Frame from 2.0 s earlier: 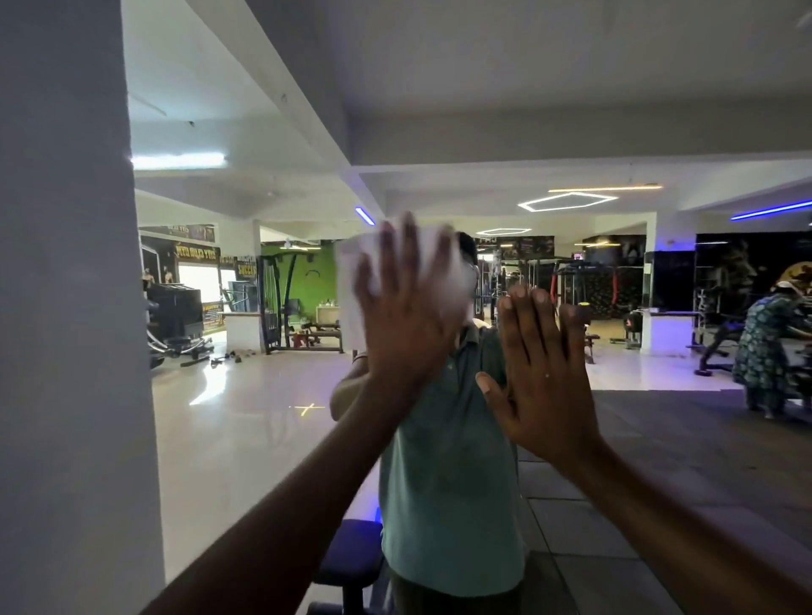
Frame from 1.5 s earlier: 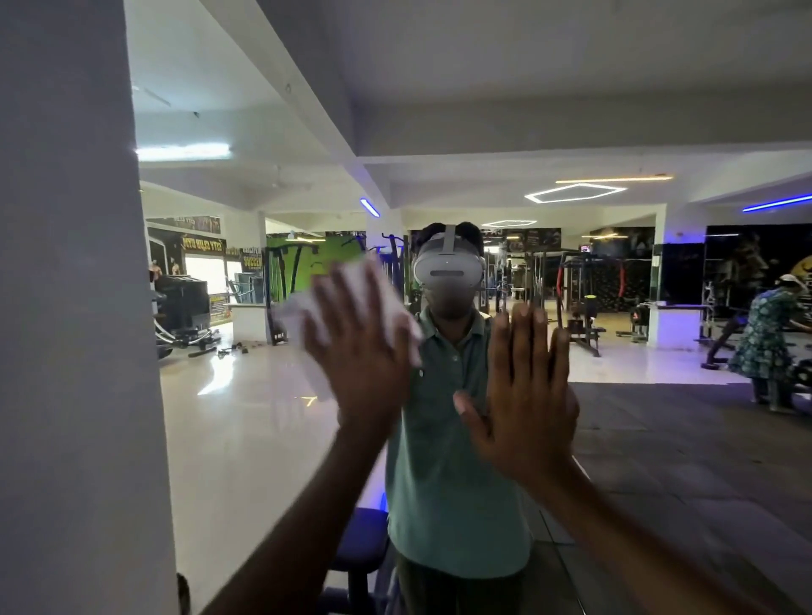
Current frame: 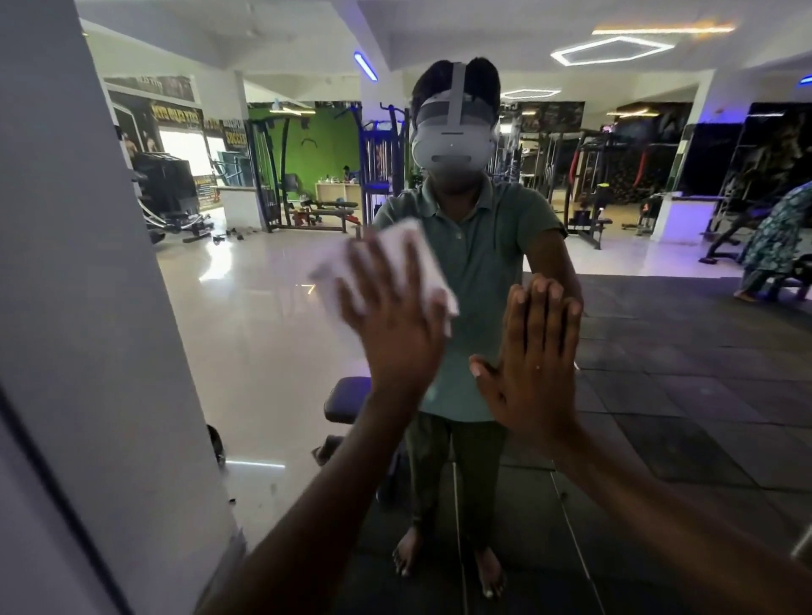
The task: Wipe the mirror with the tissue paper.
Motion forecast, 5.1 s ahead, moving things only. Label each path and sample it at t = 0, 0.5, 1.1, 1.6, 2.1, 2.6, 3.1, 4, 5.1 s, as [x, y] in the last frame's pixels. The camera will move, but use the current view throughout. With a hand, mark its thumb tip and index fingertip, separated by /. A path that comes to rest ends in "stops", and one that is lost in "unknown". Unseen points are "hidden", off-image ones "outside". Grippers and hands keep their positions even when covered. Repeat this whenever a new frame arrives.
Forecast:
white tissue paper: [386, 281] [404, 282] [328, 314] [304, 339] [238, 341] [268, 388] [259, 387] [282, 436] [395, 442]
left hand: [429, 284]/[394, 234] [455, 291]/[427, 238] [367, 331]/[358, 282] [339, 343]/[308, 297] [269, 337]/[221, 309] [303, 380]/[268, 347] [275, 374]/[233, 366] [300, 428]/[259, 421] [426, 436]/[382, 407]
right hand: [478, 347]/[527, 288] [479, 349]/[526, 292] [465, 392]/[507, 337] [461, 409]/[496, 354] [444, 425]/[473, 369] [434, 451]/[466, 393] [425, 460]/[463, 407] [428, 488]/[456, 431] [560, 482]/[596, 426]

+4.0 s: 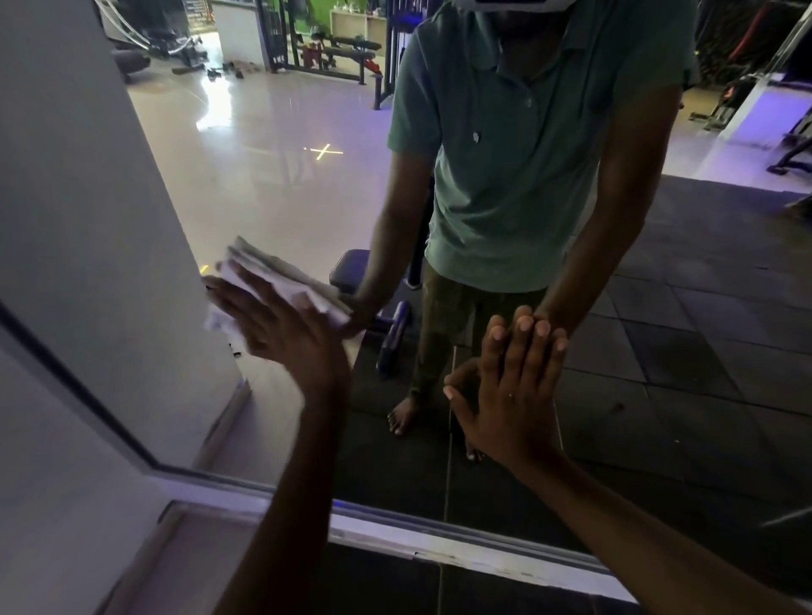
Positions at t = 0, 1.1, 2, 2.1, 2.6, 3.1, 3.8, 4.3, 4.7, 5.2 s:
white tissue paper: [274, 294] [427, 320] [449, 326] [428, 314] [453, 312] [517, 172] [434, 40] outside outside hidden
left hand: [297, 285]/[243, 271] [470, 317]/[413, 272] [494, 328]/[463, 278] [459, 312]/[389, 284] [504, 303]/[425, 272] [589, 143]/[503, 84] [517, 41]/outside outside unknown
right hand: [451, 375]/[506, 317] [621, 392]/[707, 333] [589, 388]/[699, 339] [586, 388]/[698, 338] [603, 393]/[688, 337] [745, 197]/outside [753, 198]/outside unknown

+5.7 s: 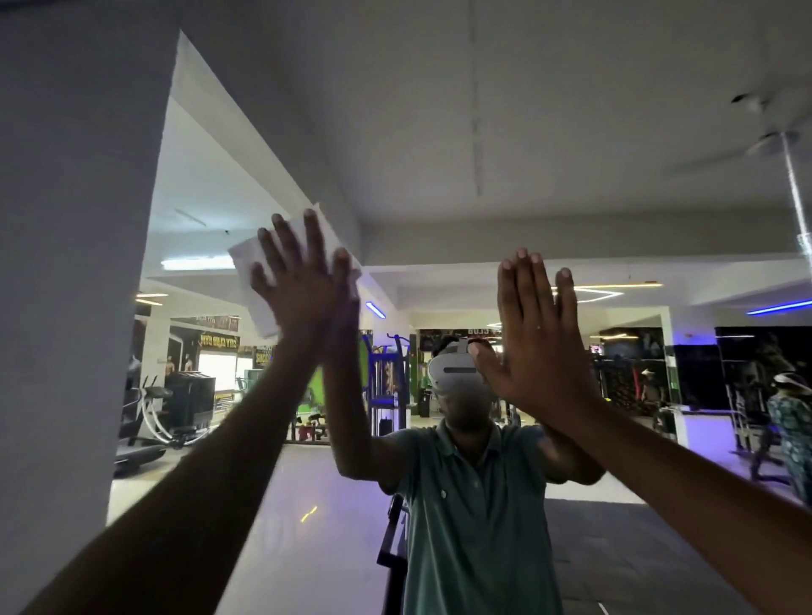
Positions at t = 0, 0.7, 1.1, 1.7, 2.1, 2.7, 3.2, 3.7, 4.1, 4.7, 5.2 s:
white tissue paper: [292, 268] [441, 281] [335, 246] [410, 221] [382, 248] [428, 246] [538, 245] [588, 271] [551, 334] [562, 336] [594, 346]
left hand: [341, 250]/[305, 213] [498, 282]/[473, 233] [377, 209]/[332, 190] [457, 205]/[427, 165] [423, 246]/[405, 205] [470, 239]/[440, 194] [590, 253]/[587, 208] [643, 294]/[647, 243] [610, 348]/[595, 289] [618, 368]/[624, 310] [643, 372]/[660, 323]
right hand: [476, 335]/[514, 263] [560, 293]/[610, 229] [560, 297]/[612, 233] [558, 298]/[612, 234] [599, 320]/[657, 249] [646, 329]/[714, 267] [672, 351]/[715, 277] [667, 355]/[718, 282] [651, 361]/[714, 298] [673, 380]/[718, 310] [681, 391]/[720, 318]

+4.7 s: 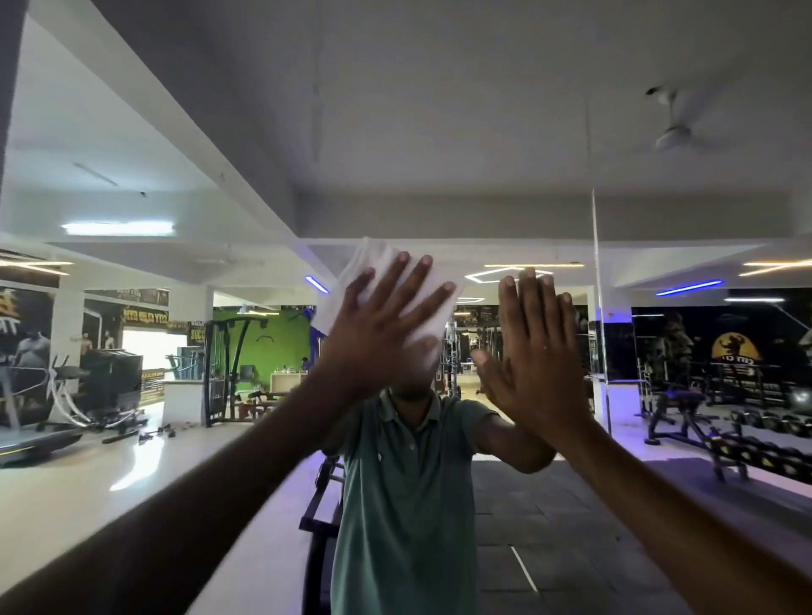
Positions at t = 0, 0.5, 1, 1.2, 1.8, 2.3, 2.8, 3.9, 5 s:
white tissue paper: [383, 302] [412, 311] [359, 298] [396, 314] [318, 307] [286, 320] [248, 387] [220, 429] [290, 501]
left hand: [430, 331]/[439, 278] [451, 335]/[469, 290] [398, 302]/[401, 256] [441, 316]/[429, 267] [351, 307]/[346, 258] [324, 311]/[298, 268] [285, 384]/[257, 339] [264, 430]/[238, 381] [341, 507]/[315, 451]
right hand: [480, 342]/[517, 279] [484, 351]/[518, 286] [491, 357]/[524, 291] [491, 358]/[522, 291] [491, 357]/[523, 291] [465, 358]/[519, 292] [387, 339]/[433, 270] [371, 381]/[430, 313] [374, 380]/[430, 315]

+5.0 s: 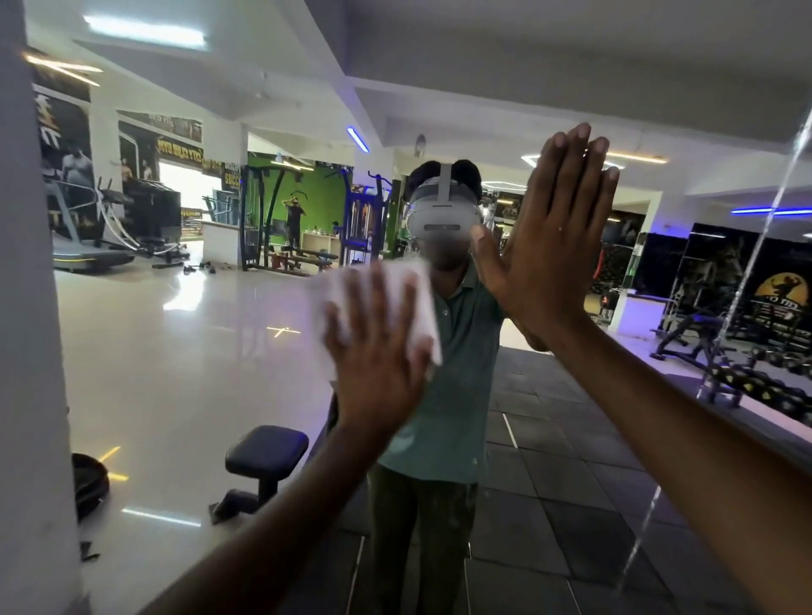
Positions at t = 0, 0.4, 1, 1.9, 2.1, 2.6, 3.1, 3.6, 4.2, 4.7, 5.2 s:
white tissue paper: [376, 317] [306, 305] [349, 331] [339, 414] [281, 397] [319, 439] [322, 478] [344, 439] [395, 452] [491, 506] [427, 469]
left hand: [423, 333]/[404, 276] [351, 307]/[312, 260] [391, 351]/[378, 294] [382, 431]/[376, 381] [324, 402]/[284, 360] [361, 434]/[322, 395] [369, 497]/[343, 445] [397, 455]/[367, 401] [429, 446]/[380, 417] [530, 516]/[518, 467] [465, 476]/[445, 432]
right hand: [483, 210]/[572, 139] [480, 209]/[571, 138] [476, 316]/[533, 256] [446, 446]/[507, 399] [429, 466]/[491, 422] [424, 477]/[484, 430] [424, 509]/[472, 452] [478, 533]/[508, 474] [559, 504]/[595, 447] stops

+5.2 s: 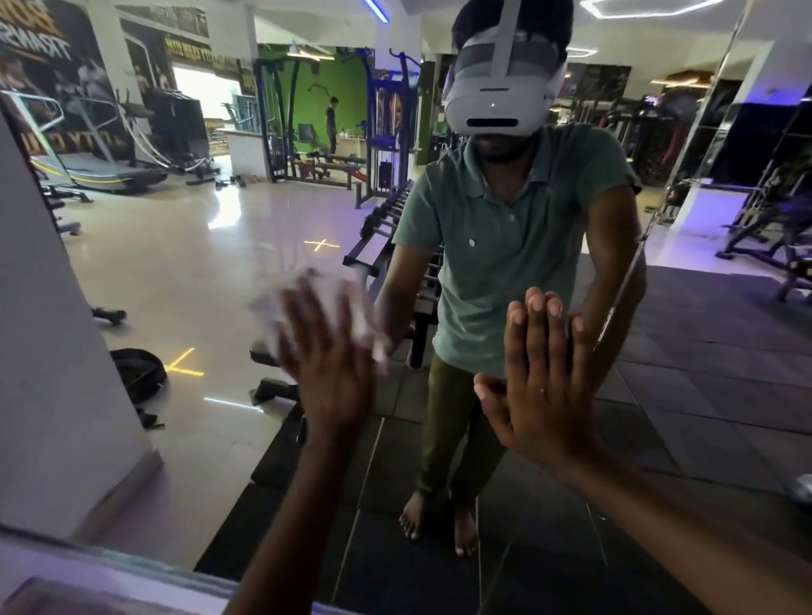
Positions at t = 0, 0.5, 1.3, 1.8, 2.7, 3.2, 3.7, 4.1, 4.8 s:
white tissue paper: [317, 323] [343, 333] [374, 316] [397, 136] outside outside outside outside outside
left hand: [367, 332]/[339, 284] [382, 323]/[326, 289] [430, 320]/[383, 271] [478, 168]/[461, 72] outside outside outside outside outside
right hand: [484, 366]/[524, 301] [484, 366]/[525, 301] [514, 365]/[556, 294] [535, 204]/[607, 99] outside outside outside outside outside

